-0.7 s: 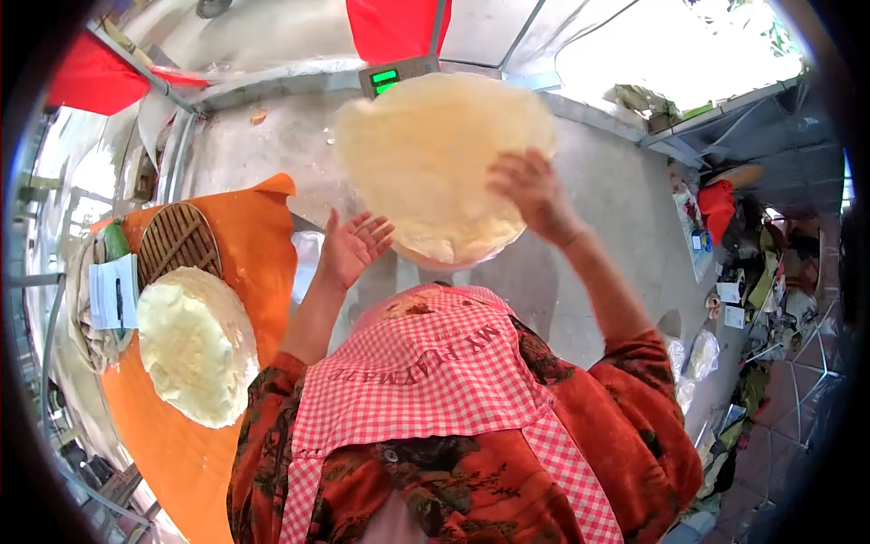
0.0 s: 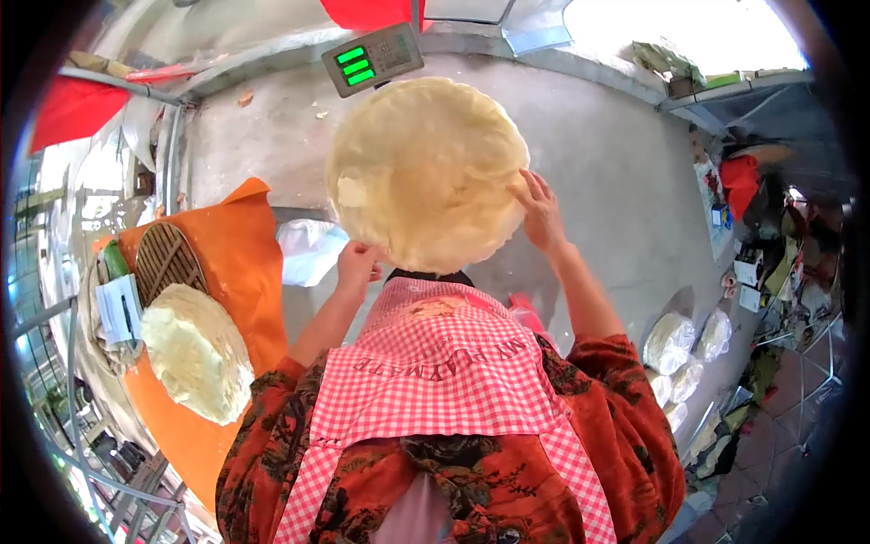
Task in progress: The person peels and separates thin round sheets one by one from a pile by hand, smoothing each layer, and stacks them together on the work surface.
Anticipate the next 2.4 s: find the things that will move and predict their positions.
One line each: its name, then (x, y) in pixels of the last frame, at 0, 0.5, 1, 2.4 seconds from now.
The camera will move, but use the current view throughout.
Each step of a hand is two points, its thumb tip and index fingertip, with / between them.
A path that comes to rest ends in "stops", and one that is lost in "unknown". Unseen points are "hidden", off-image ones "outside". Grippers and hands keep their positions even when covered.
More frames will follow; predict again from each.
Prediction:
small pale sheet scrap: (352, 192) (343, 174) hidden hidden
left hand: (380, 248)/(374, 250) (343, 188)/(335, 197) (224, 200)/(211, 202) (192, 363)/(177, 371)
right hand: (531, 205)/(516, 189) (513, 183)/(522, 180) (509, 163)/(528, 147) (164, 225)/(166, 219)

